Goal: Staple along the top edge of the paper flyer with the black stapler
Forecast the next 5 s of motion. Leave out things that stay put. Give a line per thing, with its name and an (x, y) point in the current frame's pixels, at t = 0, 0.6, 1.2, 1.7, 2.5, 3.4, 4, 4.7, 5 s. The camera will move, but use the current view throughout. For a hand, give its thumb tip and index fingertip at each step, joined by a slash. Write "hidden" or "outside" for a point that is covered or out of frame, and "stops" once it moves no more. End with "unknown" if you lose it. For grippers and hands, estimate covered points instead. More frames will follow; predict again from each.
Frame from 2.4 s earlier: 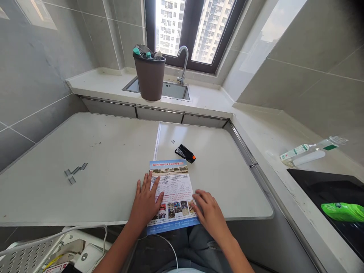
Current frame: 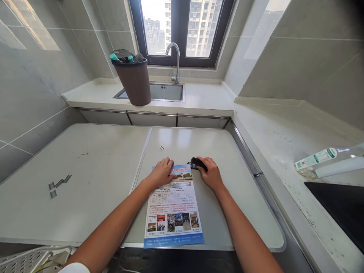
blue and white printed paper flyer: (173, 203) (168, 196) (170, 194) (176, 202) (172, 206) (166, 203) (161, 198) (163, 197) (180, 190)
black stapler with orange end: (198, 164) (200, 163) (199, 164) (191, 171) (187, 168) (192, 166) (175, 180) (169, 188) (185, 183)
left hand: (176, 175)/(174, 167) (175, 167)/(177, 164) (171, 163)/(175, 161) (179, 171)/(181, 167) (181, 174)/(183, 170) (177, 173)/(176, 167) (168, 166)/(168, 164) (163, 157)/(165, 151) (164, 158)/(167, 154)
right hand: (200, 165)/(196, 158) (200, 164)/(197, 157) (200, 165)/(197, 158) (191, 172)/(186, 164) (190, 170)/(183, 162) (196, 169)/(190, 158) (176, 183)/(175, 177) (171, 191)/(170, 186) (187, 187)/(187, 184)

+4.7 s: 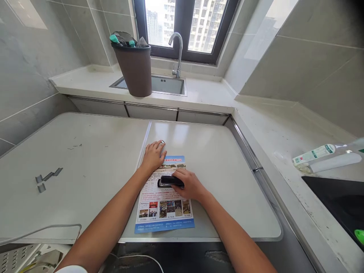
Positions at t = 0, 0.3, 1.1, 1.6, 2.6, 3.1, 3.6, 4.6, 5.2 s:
blue and white printed paper flyer: (166, 191) (182, 185) (184, 184) (184, 184) (188, 182) stops
black stapler with orange end: (171, 182) (187, 177) (184, 173) (182, 177) (188, 168) (190, 168) (189, 168) (186, 164) (192, 161)
left hand: (165, 151)/(166, 145) (165, 152)/(168, 148) (170, 159)/(172, 155) (171, 158)/(172, 155) (174, 163)/(178, 164) (178, 171)/(181, 166) (179, 171)/(178, 167) (174, 155)/(179, 154) (175, 155)/(176, 154)
right hand: (174, 186)/(173, 181) (190, 181)/(190, 178) (186, 177)/(184, 171) (183, 179)/(180, 172) (188, 172)/(186, 164) (201, 159)/(199, 165) (196, 163)/(194, 164) (193, 168)/(184, 165) (200, 165)/(196, 161)

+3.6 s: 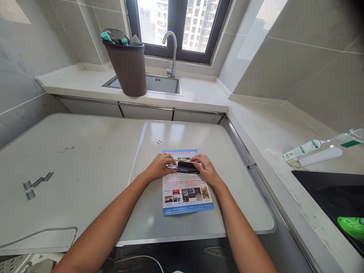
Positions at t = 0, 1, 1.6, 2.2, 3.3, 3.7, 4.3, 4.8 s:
black stapler with orange end: (187, 167) (183, 164) (189, 160) (187, 168) (179, 168) (187, 171) stops
short silver strip of staples: hidden hidden hidden hidden hidden (182, 144) (160, 141) (161, 140)
left hand: (176, 171)/(176, 166) (171, 155)/(175, 153) (172, 155)/(173, 153) (165, 148)/(165, 145) (171, 163)/(165, 159) (163, 151)/(163, 143) (156, 152)/(162, 152) (164, 151)/(167, 148)
right hand: (193, 162)/(191, 163) (190, 167)/(181, 164) (197, 164)/(193, 160) (186, 173)/(188, 168) (172, 165)/(168, 165) (183, 146)/(179, 142) (163, 142)/(158, 139) (190, 163)/(187, 156)

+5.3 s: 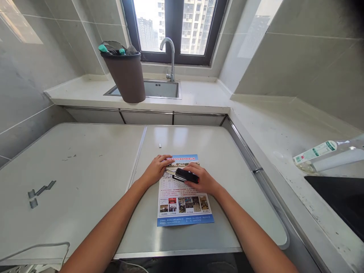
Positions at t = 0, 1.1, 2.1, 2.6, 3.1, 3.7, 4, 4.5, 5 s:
blue and white printed paper flyer: (183, 189) (183, 189) (183, 189) (183, 189) (188, 186) (190, 186) (190, 186) (190, 186) (182, 190)
black stapler with orange end: (186, 176) (187, 176) (189, 175) (189, 174) (195, 172) (196, 172) (189, 183) (187, 185) (210, 156)
left hand: (166, 163)/(174, 163) (168, 160)/(168, 156) (176, 172)/(175, 170) (176, 173)/(179, 169) (174, 173)/(179, 173) (175, 176)/(176, 175) (177, 191)/(179, 176) (179, 185)/(177, 176) (166, 170)/(175, 163)
right hand: (186, 182)/(182, 171) (187, 181)/(183, 171) (188, 180)/(184, 170) (188, 180)/(184, 171) (194, 175)/(193, 168) (196, 175)/(194, 168) (190, 187)/(185, 179) (184, 193)/(183, 182) (212, 156)/(210, 147)

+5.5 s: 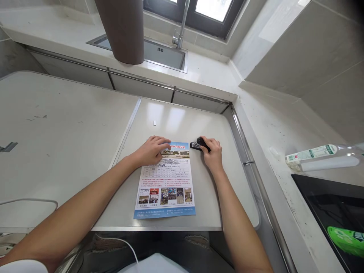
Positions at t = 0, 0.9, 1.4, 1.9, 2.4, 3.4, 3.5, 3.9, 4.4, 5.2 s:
blue and white printed paper flyer: (168, 177) (170, 184) stops
black stapler with orange end: (201, 144) (193, 149) (189, 147) (187, 147) stops
left hand: (158, 153)/(170, 151) (165, 157)/(177, 156) stops
right hand: (203, 145)/(200, 137) (192, 151)/(187, 141) (191, 148)/(185, 139) (190, 149)/(183, 142) stops

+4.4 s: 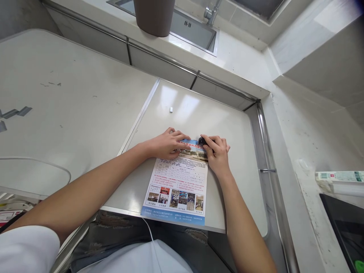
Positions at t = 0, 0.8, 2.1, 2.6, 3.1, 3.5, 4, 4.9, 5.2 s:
blue and white printed paper flyer: (179, 180) (179, 180) (184, 174) (186, 172) (190, 175) stops
black stapler with orange end: (204, 142) (202, 142) (215, 140) (200, 143) (192, 149) (191, 148) (195, 151) (193, 151) (194, 148)
left hand: (178, 151)/(191, 150) (179, 151)/(192, 150) (180, 147)/(191, 146) (177, 143)/(185, 141) (173, 142)/(187, 137) (173, 142)/(186, 140) (182, 148)/(186, 143) (180, 153)/(183, 148) (184, 149)/(190, 124)
right hand: (207, 145)/(200, 136) (206, 146)/(198, 137) (217, 145)/(218, 134) (200, 148)/(201, 141) (192, 152)/(192, 143) (191, 152)/(191, 142) (199, 162)/(194, 147) (200, 162)/(195, 146) (195, 154)/(192, 144)

